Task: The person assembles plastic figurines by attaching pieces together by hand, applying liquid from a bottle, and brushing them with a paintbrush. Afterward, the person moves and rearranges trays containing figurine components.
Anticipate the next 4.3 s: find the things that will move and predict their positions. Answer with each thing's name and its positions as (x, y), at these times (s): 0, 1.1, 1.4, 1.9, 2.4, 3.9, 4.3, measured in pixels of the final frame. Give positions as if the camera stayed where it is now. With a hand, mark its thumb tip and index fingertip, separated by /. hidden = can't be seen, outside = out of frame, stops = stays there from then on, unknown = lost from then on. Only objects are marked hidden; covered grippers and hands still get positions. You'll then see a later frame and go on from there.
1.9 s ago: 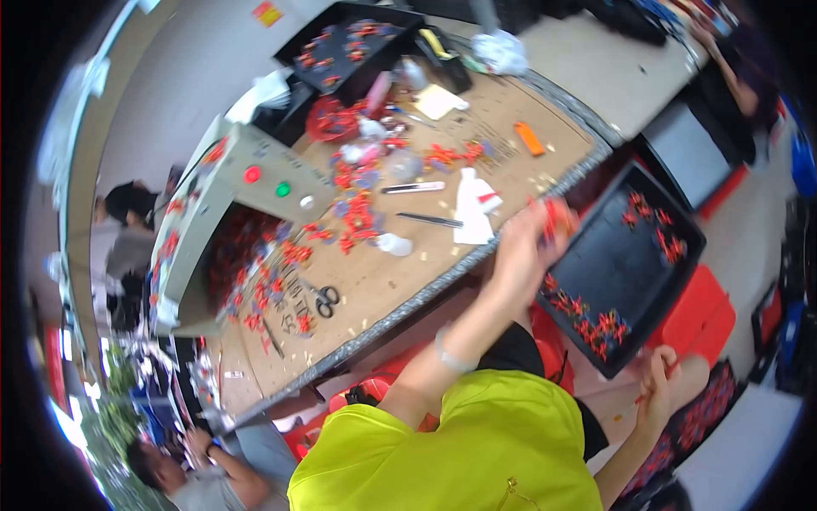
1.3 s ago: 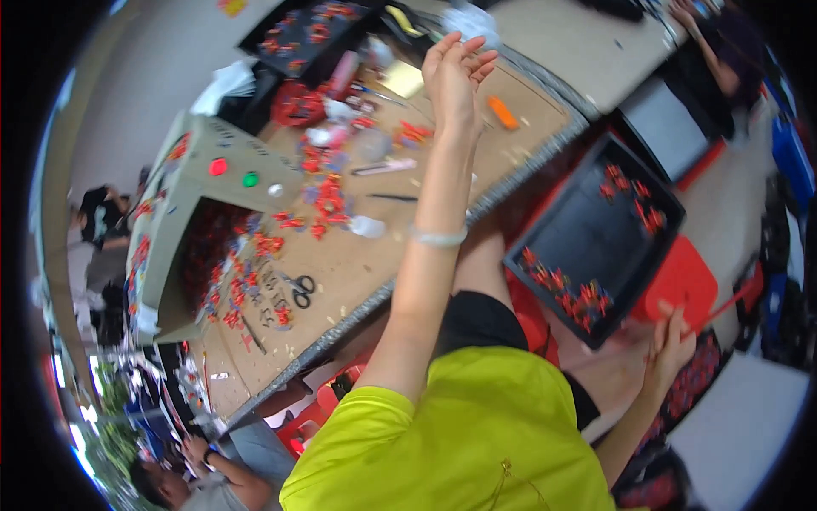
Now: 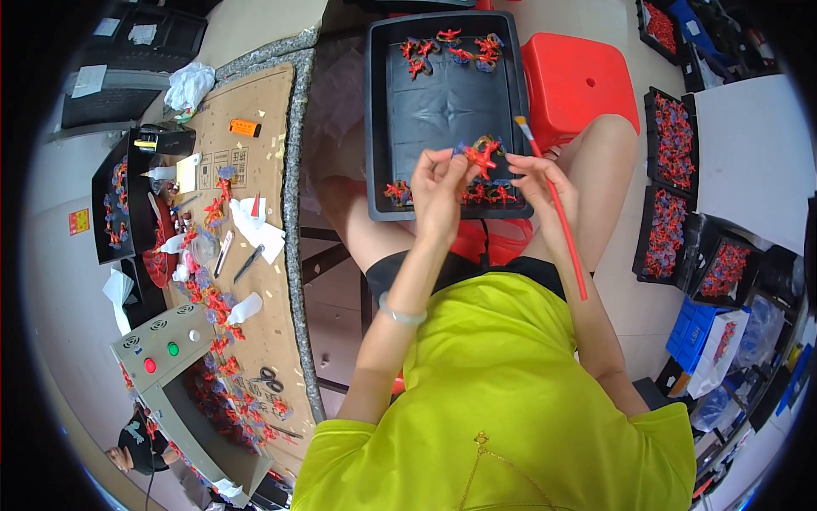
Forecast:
red-handled paintbrush: (558, 204) (606, 248) (602, 280) (624, 250) (639, 246) (576, 214) (568, 207)
red figurine with blue base and amber ring: (479, 156) (476, 204) (476, 207) (472, 207) (474, 210) (486, 227) (493, 228)
left hand: (465, 158)/(458, 156) (475, 226)/(478, 204) (482, 233)/(470, 205) (479, 235)/(467, 203) (469, 234)/(474, 205) (476, 233)/(491, 221) (486, 242)/(490, 191)
right hand: (529, 172)/(522, 157) (563, 257)/(540, 227) (526, 280)/(527, 242) (575, 266)/(549, 234) (568, 269)/(542, 238) (505, 202)/(543, 195) (509, 198)/(548, 195)

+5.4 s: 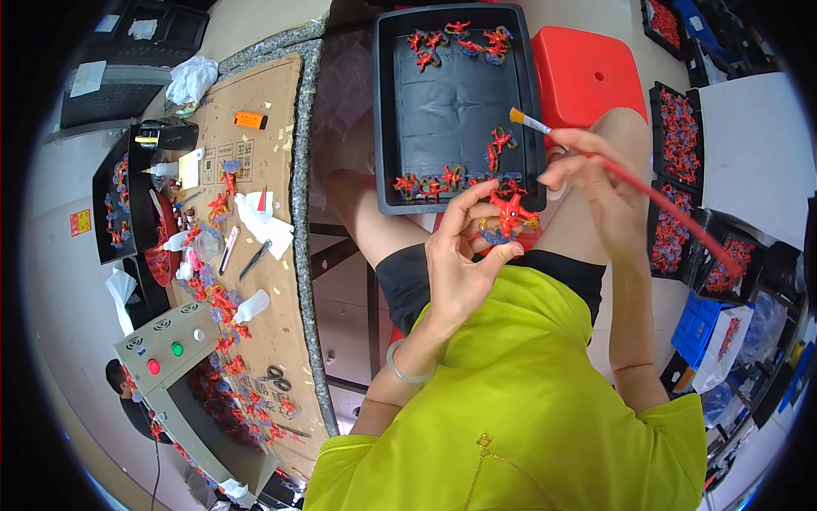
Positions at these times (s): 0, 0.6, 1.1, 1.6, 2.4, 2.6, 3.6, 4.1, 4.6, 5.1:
red-handled paintbrush: (632, 180) (660, 200) (651, 190) (588, 224) (582, 222) (587, 221) (647, 240) (654, 212) (648, 236) (642, 217)
red figurine with blue base and amber ring: (508, 217) (509, 225) (511, 220) (509, 221) (509, 224) (509, 220) (499, 209) (492, 210) (495, 211) (491, 218)
left hand: (524, 246)/(494, 184) (526, 247)/(496, 196) (526, 249)/(490, 193) (476, 208)/(491, 198) (473, 213)/(490, 220) (477, 211)/(492, 198) (515, 245)/(491, 197) (512, 233)/(482, 202) (503, 234)/(480, 206) (500, 236)/(477, 206)
right hand: (582, 159)/(555, 150) (594, 221)/(575, 218) (611, 155)/(606, 151) (534, 212)/(560, 217) (530, 206)/(557, 212) (532, 204)/(561, 208) (581, 226)/(570, 225) (601, 199)/(583, 202) (581, 208)/(563, 213) (553, 207)/(541, 215)

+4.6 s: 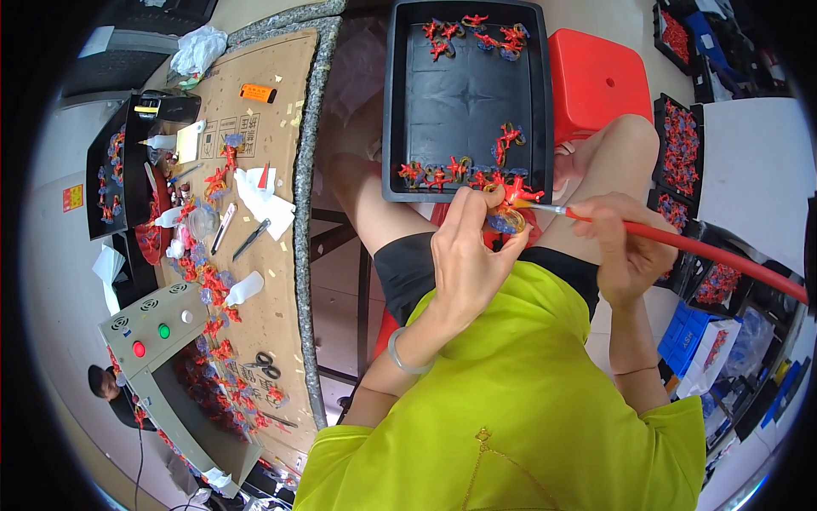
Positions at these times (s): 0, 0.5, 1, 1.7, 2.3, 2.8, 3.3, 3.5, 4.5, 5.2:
red-handled paintbrush: (666, 238) (661, 219) (660, 271) (598, 224) (593, 234) (574, 240) (622, 212) (615, 207) (482, 118) (420, 155)
red figurine with blue base and amber ring: (511, 203) (508, 209) (507, 211) (521, 206) (504, 214) (496, 214) (482, 234) (475, 234) (392, 253) (370, 278)
left hand: (517, 227)/(497, 196) (515, 229)/(496, 195) (520, 239)/(491, 208) (514, 222)/(493, 190) (503, 212)/(495, 206) (504, 218)/(496, 186) (438, 196)/(488, 226) (427, 197)/(480, 230) (348, 226)/(406, 238) (336, 262)/(385, 265)
right hand: (605, 206)/(587, 209) (577, 203)/(563, 210) (582, 228)/(564, 228) (550, 205)/(580, 216) (532, 223)/(574, 226) (509, 241)/(557, 240) (566, 176)/(596, 186) (560, 168)/(588, 179) (488, 89)/(467, 81) (241, 197)/(234, 200)

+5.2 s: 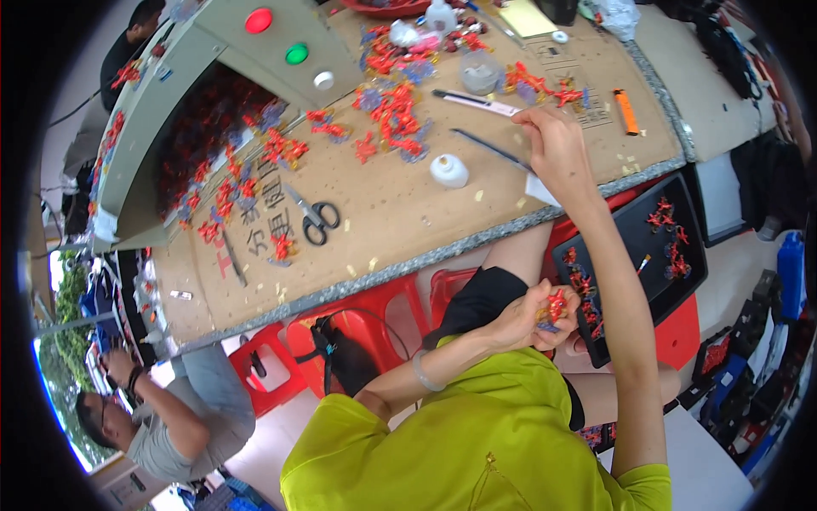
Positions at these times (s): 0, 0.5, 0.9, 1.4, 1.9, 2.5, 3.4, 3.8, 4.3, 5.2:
red figurine with blue base and amber ring: (553, 312) (554, 310) (559, 317) (558, 320) (558, 319) (558, 319) (536, 295) (505, 288) (639, 348) (655, 372)
orange lighter: (625, 111) (610, 95) (497, 145) (456, 163) (457, 163) (544, 135) (622, 116) stops
white plastic glue bottle: (448, 170) (448, 170) (448, 170) (448, 170) (448, 170) (448, 170) (448, 170) (498, 202) (648, 398) (650, 412)
left hand: (550, 277)/(566, 315) (551, 276)/(564, 316) (555, 282)/(572, 317) (556, 292)/(568, 323) (556, 289)/(569, 323) (556, 290)/(571, 324) (532, 270)/(554, 292) (489, 264)/(519, 276) (641, 322)/(653, 341) (655, 388)/(664, 352)
right hand: (533, 129)/(524, 120) (607, 95)/(618, 88) (497, 116)/(488, 153) (448, 142)/(474, 181) (449, 142)/(477, 182) unknown

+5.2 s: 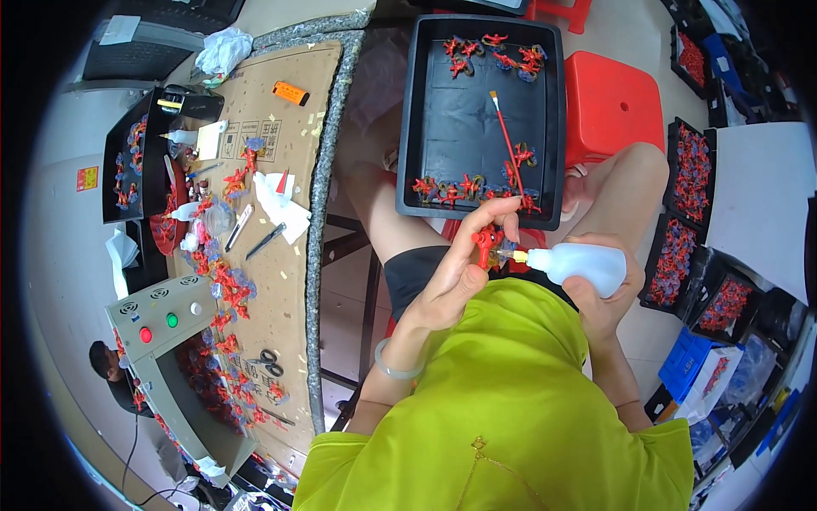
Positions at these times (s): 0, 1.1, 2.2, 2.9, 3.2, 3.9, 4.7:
red figurine with blue base and amber ring: (489, 247) (479, 254) (351, 341) (419, 289) (447, 270) (463, 292) (452, 309)
white plastic glue bottle: (581, 267) (569, 274) (288, 244) (266, 267) stops
left hand: (481, 278)/(509, 198) (490, 289)/(516, 219) (310, 349)/(399, 324) (417, 285)/(434, 264) (446, 271)/(455, 248) (474, 296)/(465, 269) (470, 321)/(456, 289)
right hand: (563, 281)/(577, 242) (549, 286)/(566, 250) (297, 260)/(277, 242) (400, 267)/(385, 263) (465, 250)/(450, 238) (493, 275)/(492, 271) (495, 307)/(480, 299)

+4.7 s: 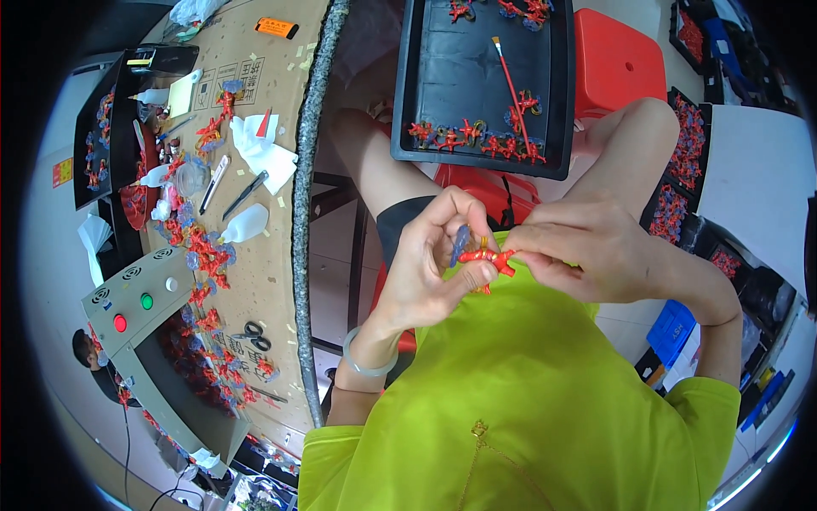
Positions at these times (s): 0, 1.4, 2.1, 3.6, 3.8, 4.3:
red figurine with blue base and amber ring: (481, 257) (503, 297) (504, 235) (494, 212) (499, 192) (503, 163)
left hand: (502, 272)/(487, 232) (512, 326)/(499, 293) (509, 259)/(496, 225) (508, 237)/(491, 200) (511, 215)/(493, 170) (507, 191)/(473, 150)
right hand: (531, 255)/(517, 244) (557, 305)/(546, 291) (535, 242)/(527, 234) (532, 222)/(515, 209) (539, 195)/(516, 169) (513, 194)/(515, 162)

